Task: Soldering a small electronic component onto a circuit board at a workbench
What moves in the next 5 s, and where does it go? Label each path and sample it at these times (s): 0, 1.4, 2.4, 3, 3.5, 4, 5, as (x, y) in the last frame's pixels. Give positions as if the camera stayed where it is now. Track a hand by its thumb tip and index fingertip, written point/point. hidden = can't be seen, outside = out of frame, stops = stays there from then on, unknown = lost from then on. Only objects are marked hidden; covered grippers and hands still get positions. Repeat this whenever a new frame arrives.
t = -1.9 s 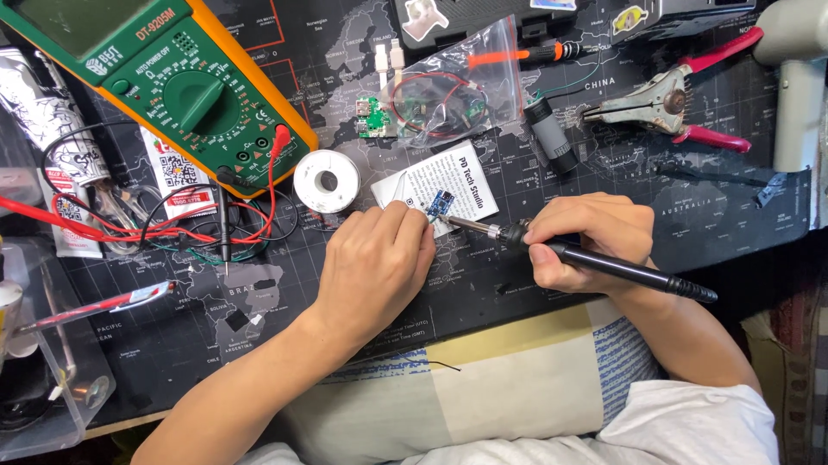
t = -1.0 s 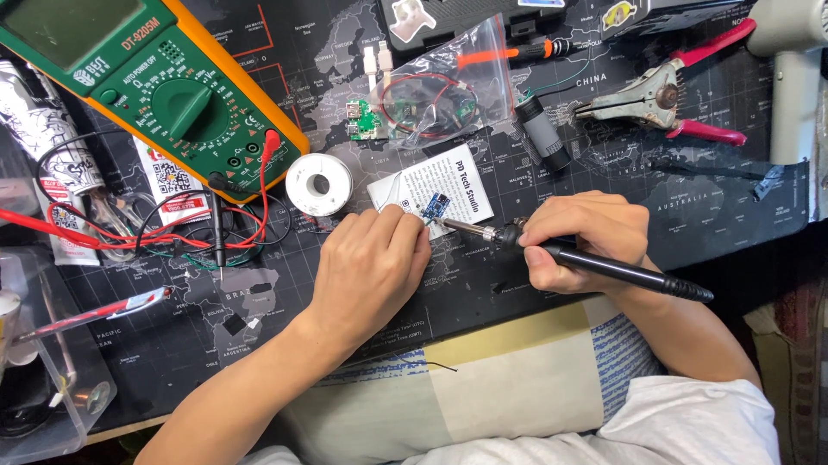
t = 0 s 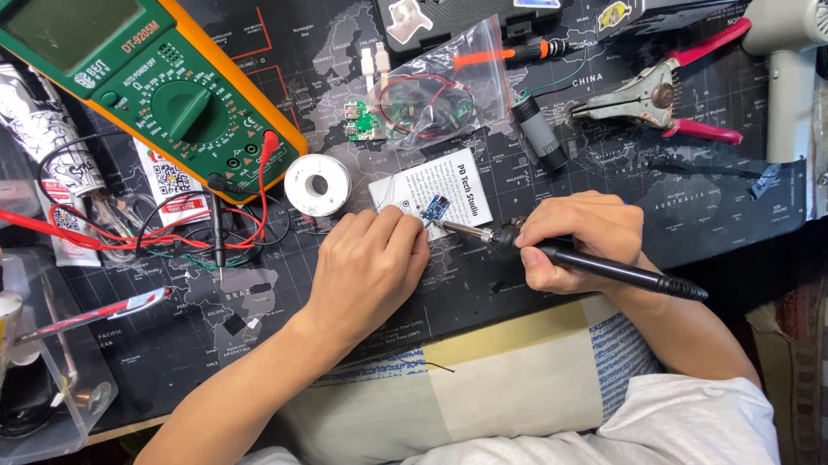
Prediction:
black soldering iron: (573, 258) (608, 226) (509, 228) (465, 221) (486, 229) (481, 216) (488, 218)
small blue circuit board: (436, 208) (436, 208) (436, 208) (445, 214) (453, 219) (441, 213) (447, 230)
left hand: (415, 228)/(409, 240) (418, 225)/(401, 245) (441, 349)/(443, 338) (432, 350)/(431, 346) (423, 274)/(423, 267) (433, 248)/(438, 243) (428, 238)/(431, 236)
right hand: (519, 241)/(526, 249) (602, 211)/(604, 210) (489, 237)/(479, 242) (459, 235)/(440, 239) (459, 246)/(445, 246) (463, 239)/(455, 232) (482, 234)/(464, 228)

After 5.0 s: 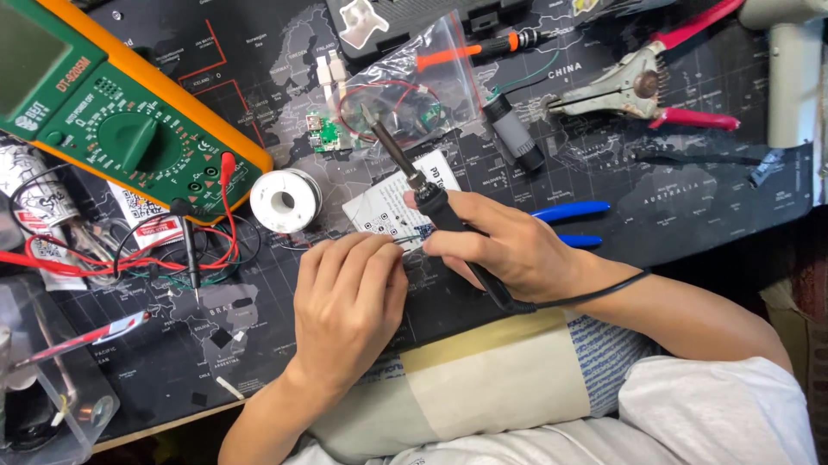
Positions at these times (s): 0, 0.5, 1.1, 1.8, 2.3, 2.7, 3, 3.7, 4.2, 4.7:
black soldering iron: (453, 230) (448, 228) (448, 228) (455, 222) (478, 223) (478, 229) (542, 246) (569, 286) (541, 307) (526, 316)
small blue circuit board: (426, 234) (421, 234) (421, 233) (424, 231) (424, 231) (425, 230) (425, 229) (430, 226) (437, 223) (439, 221)
left hand: (394, 252)/(397, 250) (399, 238)/(401, 238) (402, 235)/(403, 236) (400, 237)/(401, 235) stops
right hand: (449, 246)/(427, 242) (446, 243)/(426, 242) (445, 242)/(425, 241) (449, 240)/(435, 241) (459, 243)/(447, 243) (453, 247)/(446, 256) (538, 279)/(512, 247) (523, 264)/(528, 264) (495, 285)/(504, 285) (483, 295)/(491, 297)

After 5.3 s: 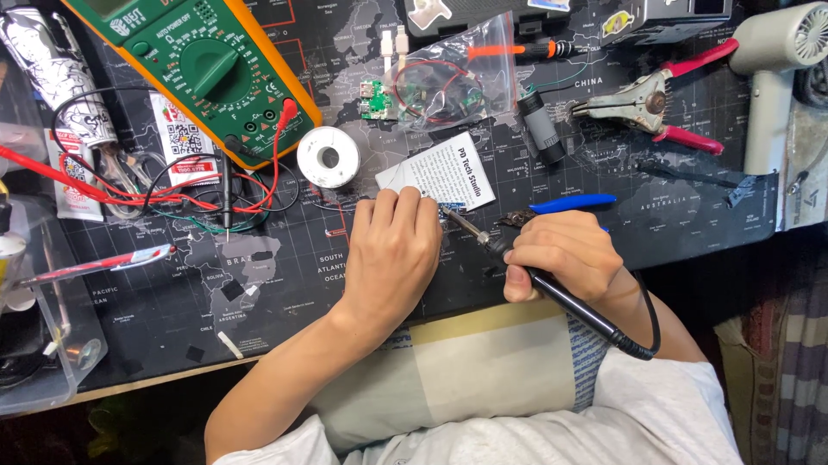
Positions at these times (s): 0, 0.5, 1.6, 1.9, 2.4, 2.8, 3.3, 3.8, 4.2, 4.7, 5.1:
black soldering iron: (543, 280) (544, 281) (548, 280) (589, 257) (600, 225) (592, 208) (640, 180) outside outside outside outside
small blue circuit board: (452, 209) (451, 209) (452, 210) (451, 213) (449, 213) (449, 212) (446, 220) (447, 238) stops
left hand: (425, 213)/(420, 219) (426, 214)/(421, 219) (426, 212)/(421, 218) (425, 213)/(420, 219) (425, 211)/(417, 219) (425, 211)/(417, 217) (420, 224)/(421, 216) (413, 205)/(408, 198) (433, 212)/(436, 202) (449, 204)/(437, 191) (448, 207)/(444, 198)
right hand: (506, 261)/(509, 264) (505, 260)/(509, 264) (509, 262)/(515, 265) (567, 247)/(571, 239) (585, 224)/(621, 220) (574, 213)/(611, 208) (653, 211)/(650, 178) outside outside outside outside

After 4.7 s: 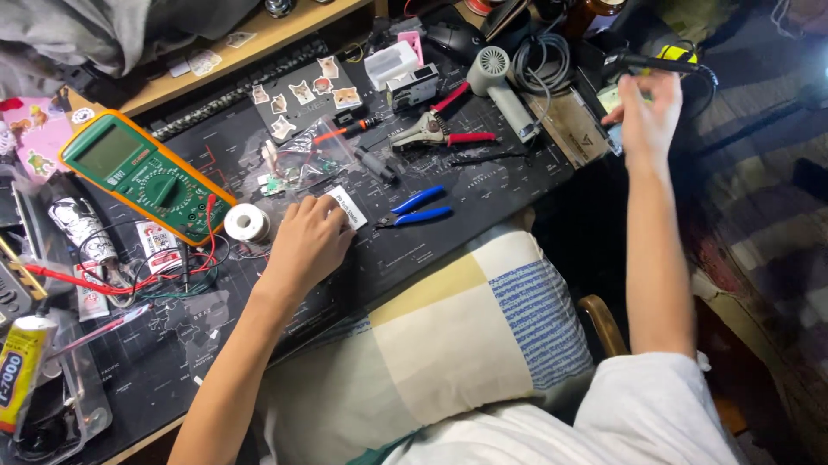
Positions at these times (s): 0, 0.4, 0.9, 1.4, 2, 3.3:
left hand: (348, 231)/(335, 224) (345, 230)/(336, 222) (342, 233)/(336, 223) (341, 229)/(333, 223) (340, 232)/(330, 227) (325, 272)/(324, 272)
right hand: (625, 79)/(644, 68) (561, 122)/(562, 104) (514, 118)/(509, 111) (487, 136)/(500, 113) (459, 274)/(448, 275) (522, 293)/(527, 314)

